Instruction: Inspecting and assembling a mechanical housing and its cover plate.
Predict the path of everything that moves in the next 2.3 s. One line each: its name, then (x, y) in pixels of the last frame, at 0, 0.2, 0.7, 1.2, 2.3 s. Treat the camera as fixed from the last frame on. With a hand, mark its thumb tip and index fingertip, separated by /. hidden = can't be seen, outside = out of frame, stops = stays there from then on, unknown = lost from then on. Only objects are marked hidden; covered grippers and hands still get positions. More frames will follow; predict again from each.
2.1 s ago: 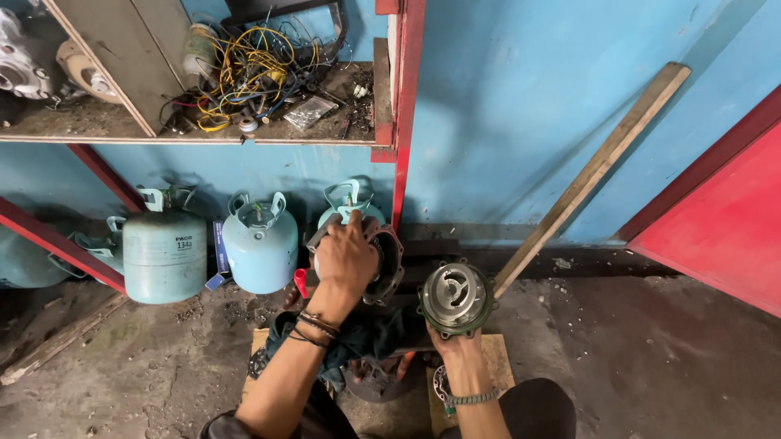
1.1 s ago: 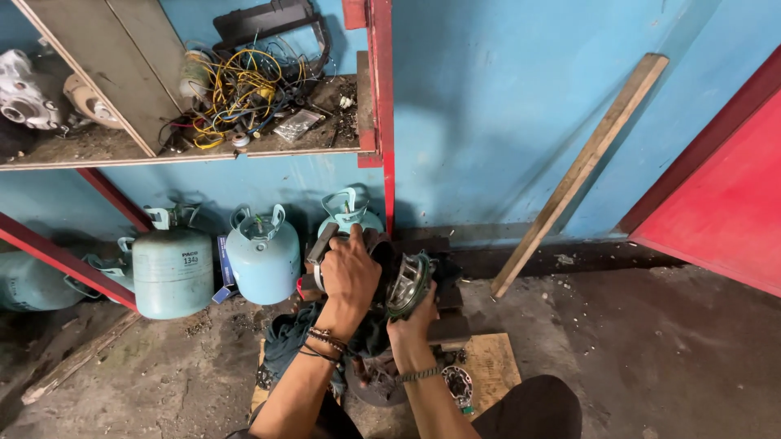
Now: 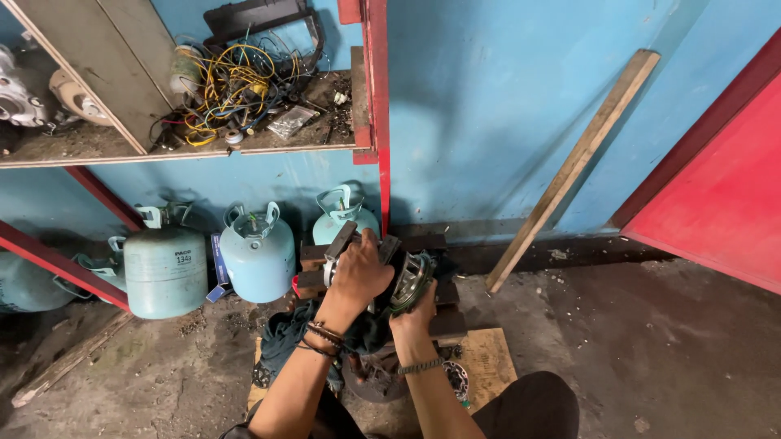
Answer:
silver metal compressor housing: (361, 257) (361, 257) (362, 257) (360, 260) (351, 273)
round dark cover plate with scroll and shaft: (412, 282) (414, 279) (420, 277) (423, 279) (449, 326)
left hand: (377, 267)/(371, 243) (387, 267)/(376, 244) (382, 308)/(390, 273) (387, 303)/(386, 284) (423, 297)/(437, 297)
right hand: (432, 271)/(420, 273) (433, 266)/(421, 272) (433, 272)/(421, 273) (474, 324)/(459, 317) (475, 321)/(456, 307)

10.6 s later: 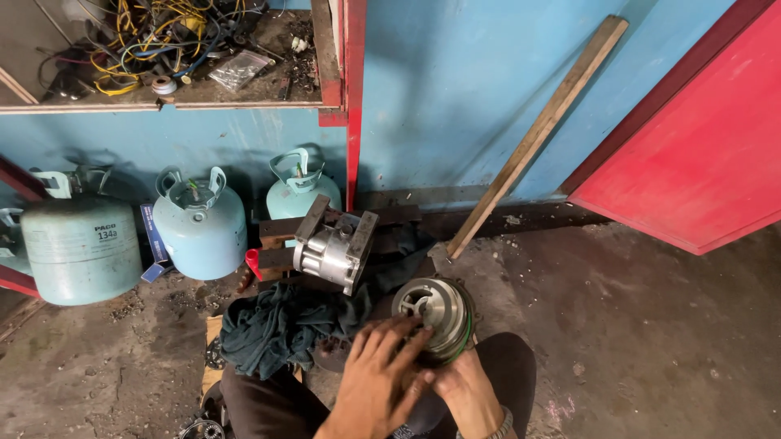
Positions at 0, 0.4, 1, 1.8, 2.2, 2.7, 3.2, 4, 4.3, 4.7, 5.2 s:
silver metal compressor housing: (332, 248) (332, 248) (332, 248) (332, 248) (332, 248) (332, 248) (332, 248) (334, 258) (335, 257) (335, 258) (341, 263)
round dark cover plate with scroll and shaft: (434, 317) (421, 299) (401, 281) (391, 267) (390, 265) (388, 271) (387, 273) stops
left hand: (429, 373)/(428, 326) (424, 352)/(414, 304) (418, 340)/(384, 290) (406, 331)/(365, 290) (415, 338)/(370, 295) (377, 337)/(366, 308) (340, 249)/(313, 197) (341, 251)/(325, 213) stops
right hand: (452, 422)/(454, 385) (431, 305)/(419, 299) (419, 301)/(411, 289) (401, 265)/(392, 259) (402, 259)/(383, 263) (397, 261)/(389, 257) (409, 254)/(385, 265) (403, 241)/(385, 260) (405, 245)/(385, 262) (391, 266)/(388, 253) (397, 249)/(388, 264)

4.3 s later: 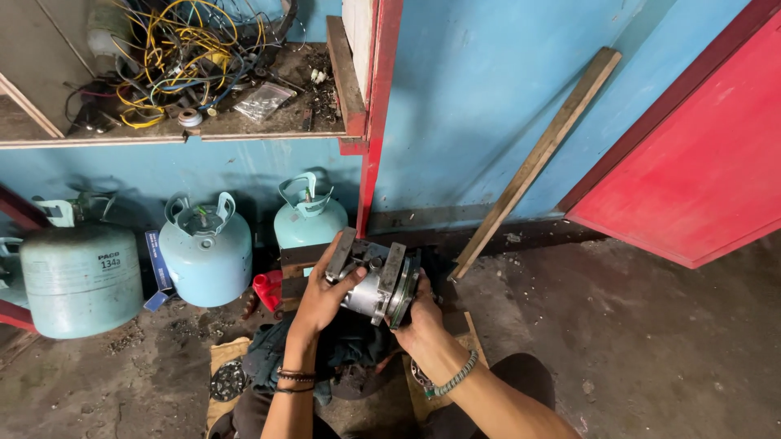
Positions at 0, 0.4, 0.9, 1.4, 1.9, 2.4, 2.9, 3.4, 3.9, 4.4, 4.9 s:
silver metal compressor housing: (369, 279) (368, 280) (369, 284) (370, 281) (372, 279) (372, 280) (301, 275) (306, 276) (345, 272) (360, 269) (364, 270)
round dark cover plate with scroll and shaft: (404, 291) (403, 291) (402, 293) (404, 292) (404, 287) (404, 289) (337, 262) (339, 258) (374, 260) (380, 248) (376, 240)
left hand: (369, 271)/(348, 233) (364, 274)/(349, 234) (370, 274)/(349, 235) (365, 259)/(349, 230) (360, 255)/(346, 231) (353, 267)/(348, 241) (256, 245)/(296, 239) (267, 243)/(305, 243) (311, 233)/(336, 248) (328, 229)/(346, 246) (324, 240)/(313, 248)
right hand: (424, 262)/(404, 279) (411, 283)/(406, 270) (415, 266)/(406, 281) (420, 262)/(400, 273) (415, 265)/(412, 287) (416, 277)/(390, 296) (333, 271)/(364, 268) (340, 267)/(363, 259) (380, 271)/(388, 258) (376, 255)/(395, 245) (375, 241)/(400, 234)

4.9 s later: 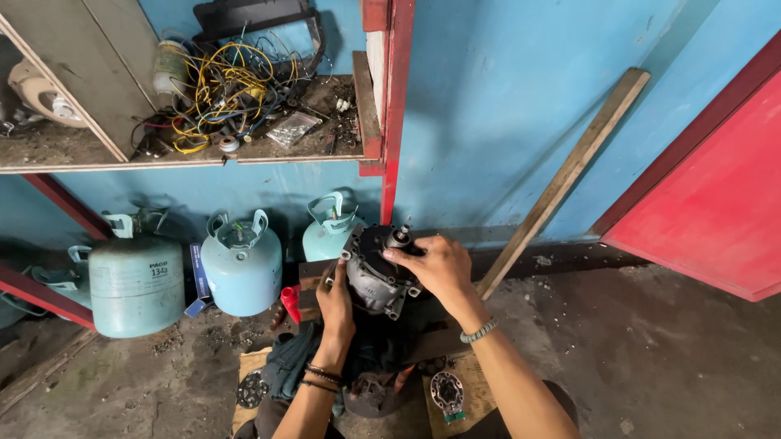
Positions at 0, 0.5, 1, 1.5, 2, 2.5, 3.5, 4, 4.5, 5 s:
silver metal compressor housing: (377, 280) (370, 284) (372, 288) (374, 293) (380, 294) stops
round dark cover plate with scroll and shaft: (389, 252) (386, 267) (377, 268) (376, 272) (386, 268) stops
left hand: (343, 251)/(336, 259) (340, 272)/(340, 264) (350, 289)/(344, 285) (329, 295)/(333, 254) (404, 264)/(392, 251) (405, 261)/(392, 252) (398, 253)/(389, 246) stops
right hand: (387, 253)/(413, 248) (384, 278)/(406, 266) (371, 276)/(399, 261) (397, 297)/(403, 250) (399, 308)/(417, 249) (397, 308)/(414, 249) (409, 293)/(410, 254) (402, 288)/(407, 256) (401, 288)/(408, 256) (402, 286)/(420, 263)

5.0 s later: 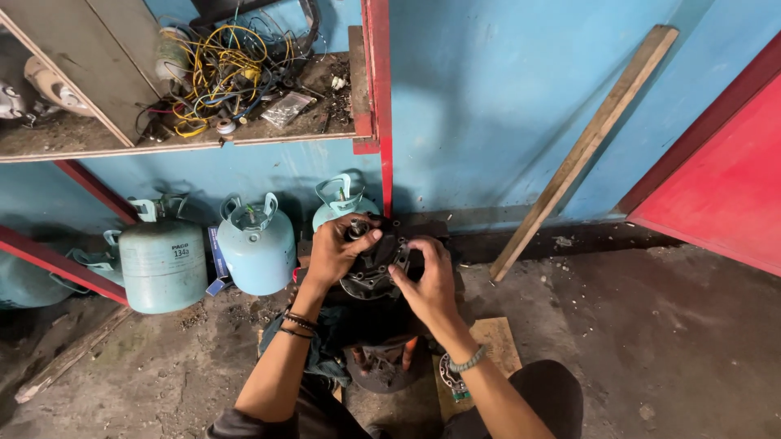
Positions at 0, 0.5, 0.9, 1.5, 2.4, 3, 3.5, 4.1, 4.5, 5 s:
right hand: (388, 269)/(407, 245) (381, 280)/(385, 274) (383, 281)/(387, 273) (380, 280)/(378, 280) (387, 278)/(403, 249) (389, 277)/(401, 255) (380, 288)/(390, 264) (382, 290)/(374, 273) (392, 289)/(377, 276) (380, 287)/(376, 278)

